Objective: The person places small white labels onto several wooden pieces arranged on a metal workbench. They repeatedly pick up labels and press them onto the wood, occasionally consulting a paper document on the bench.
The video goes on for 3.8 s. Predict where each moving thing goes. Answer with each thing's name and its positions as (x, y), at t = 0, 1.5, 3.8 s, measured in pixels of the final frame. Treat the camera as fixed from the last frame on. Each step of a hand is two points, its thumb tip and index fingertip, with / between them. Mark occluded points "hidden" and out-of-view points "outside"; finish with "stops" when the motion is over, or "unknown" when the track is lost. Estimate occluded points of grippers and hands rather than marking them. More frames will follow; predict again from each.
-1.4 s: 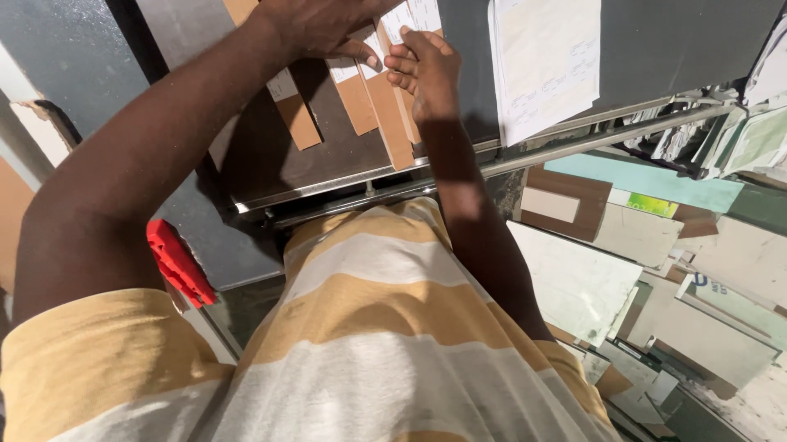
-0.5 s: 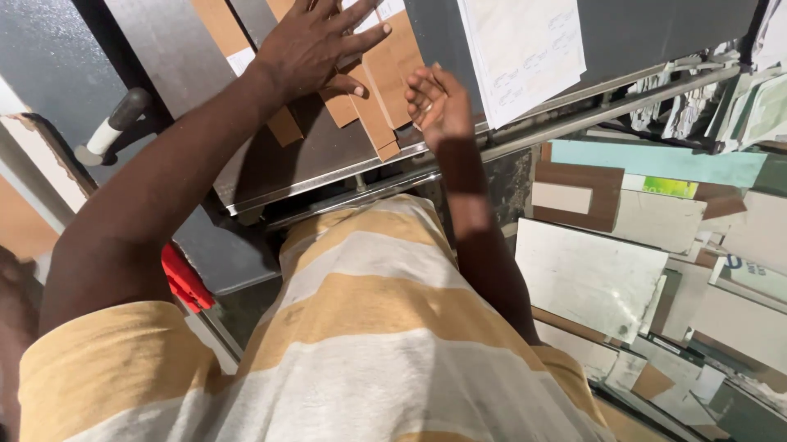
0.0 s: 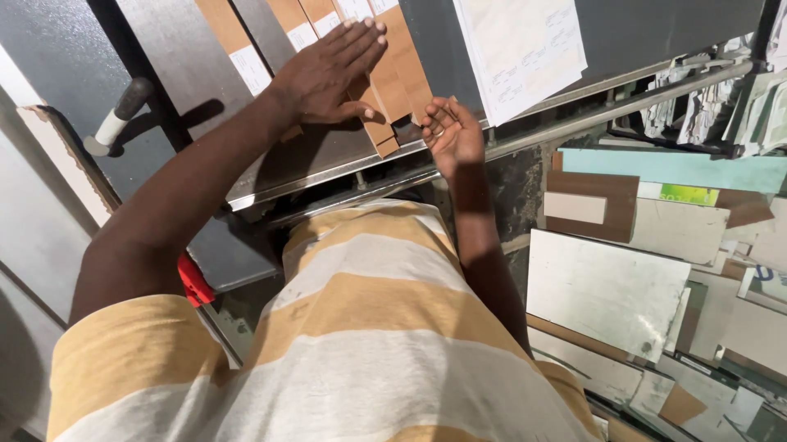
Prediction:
small white label: (559, 22) (559, 22) (460, 63)
stack of white label sheets: (519, 34) (509, 15) (517, 5)
left hand: (377, 116)/(382, 37) (533, 89)/(537, 40) unknown
right hand: (454, 97)/(438, 100) (568, 20)/(578, 1) (483, 69)/(471, 75)

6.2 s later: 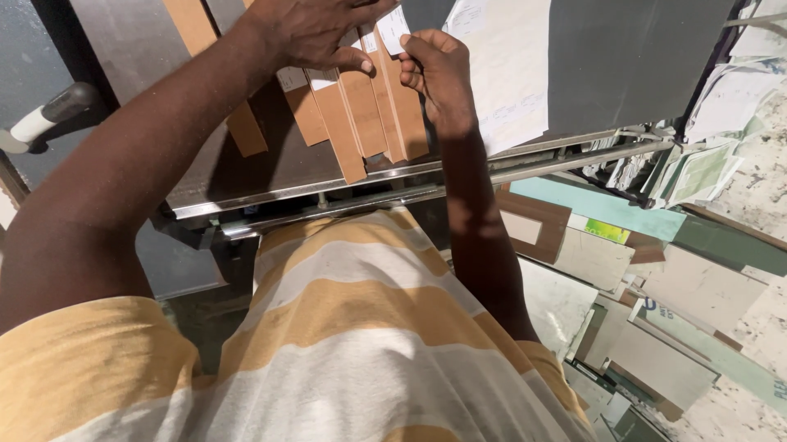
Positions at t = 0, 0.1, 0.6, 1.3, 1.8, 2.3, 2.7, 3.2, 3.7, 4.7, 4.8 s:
stack of white label sheets: (502, 59) (502, 59) (502, 59) (502, 59) (502, 59) (502, 59) (502, 73) (491, 89) (487, 89) (496, 75) (495, 73)
right hand: (404, 35)/(402, 37) (404, 35)/(402, 38) (404, 36)/(402, 40) (416, 99)/(412, 96) (383, 117)/(410, 87) (366, 99)/(398, 65) (463, 121)/(463, 115) (497, 133)/(514, 104) (491, 135)/(505, 111) (475, 135)/(476, 123) (478, 134)/(476, 123)

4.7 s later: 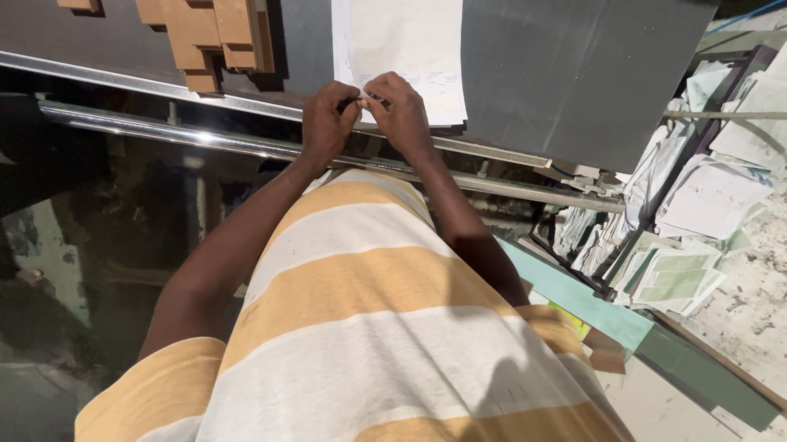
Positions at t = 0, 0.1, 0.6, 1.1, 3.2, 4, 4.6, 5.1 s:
small white label: (365, 98) (364, 98) (424, 69) (320, 27) outside outside stops
left hand: (362, 98)/(359, 92) (361, 97)/(357, 92) (356, 106)/(343, 96) outside outside outside unknown
right hand: (355, 94)/(358, 81) (356, 91)/(356, 79) (432, 61)/(428, 57) (338, 45)/(344, 35) outside outside outside outside

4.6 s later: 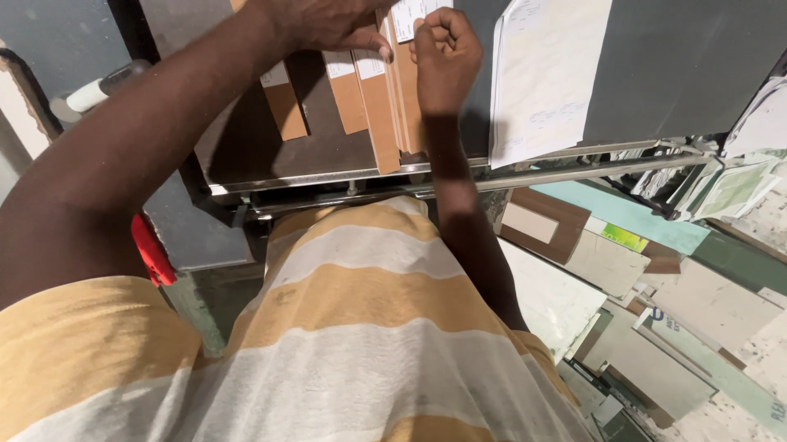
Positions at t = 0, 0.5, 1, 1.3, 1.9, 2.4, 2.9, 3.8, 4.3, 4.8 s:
small white label: hidden hidden hidden hidden (491, 129) (491, 129) (491, 129) (502, 131) (546, 102) (502, 83)
stack of white label sheets: (546, 71) (546, 71) (546, 71) (546, 71) (546, 71) (531, 101) (532, 108) (534, 90) (540, 70) (540, 70)
right hand: (423, 22)/(423, 22) (446, 58)/(441, 55) (453, 86)/(445, 87) (458, 97)/(452, 97) (550, 136)/(550, 125) (529, 138)/(539, 120) (498, 158)/(502, 141) (515, 136)/(511, 131) (572, 114)/(572, 107) (519, 104)/(520, 93)

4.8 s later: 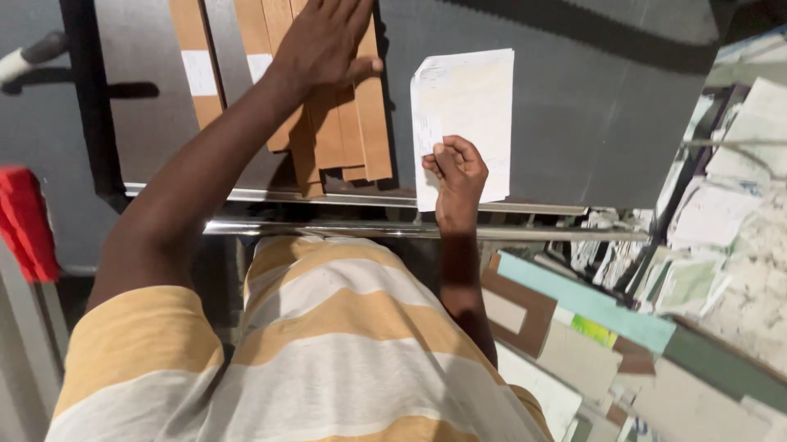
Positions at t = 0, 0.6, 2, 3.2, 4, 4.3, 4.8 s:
small white label: (429, 133) (376, 62) (367, 62) (363, 64) (341, 36) stops
long brown wooden strip: (369, 80) (369, 80) (369, 80) (374, 106) (371, 23) outside outside
left hand: (391, 63)/outside (336, 102)/(352, 50) (355, 95)/(380, 45) (344, 111)/(377, 53) (353, 144)/(385, 90) (371, 152)/(402, 106) outside
right hand: (439, 146)/(442, 139) (393, 78)/(399, 79) (381, 82)/(388, 80) (359, 159)/(392, 136) (363, 150)/(394, 127) (364, 139)/(392, 113) (417, 109)/(413, 86)

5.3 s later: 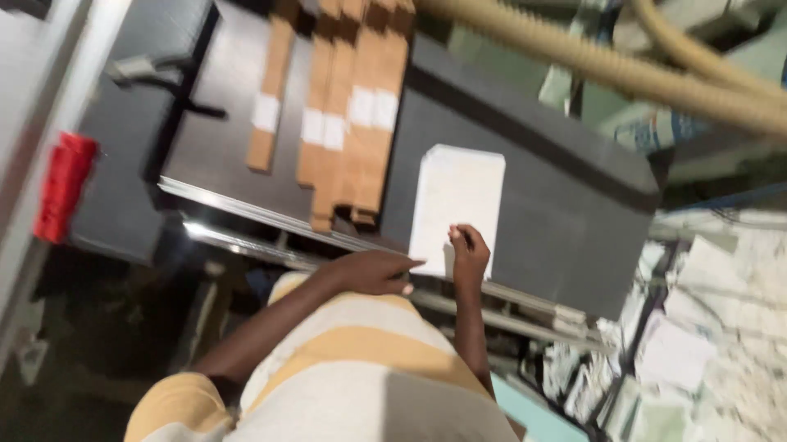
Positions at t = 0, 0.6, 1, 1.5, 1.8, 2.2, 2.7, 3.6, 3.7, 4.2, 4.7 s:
left hand: (411, 280)/(407, 268) (416, 265)/(394, 236) (421, 249)/(397, 231) (421, 261)/(409, 242) (416, 265)/(404, 250) (401, 289)/(397, 300) (329, 314)/(319, 310) (184, 358)/(184, 357) (155, 367)/(156, 366) (167, 355)/(174, 347) (10, 264)/outside
right hand: (454, 229)/(455, 225) (459, 273)/(465, 259) (452, 262)/(464, 257) (450, 261)/(462, 252) (453, 258)/(463, 252) (524, 239)/(514, 238) (515, 234)/(513, 233) (286, 263)/(287, 260) (279, 253)/(279, 251) (158, 210)/(157, 198) (97, 206)/(92, 164)

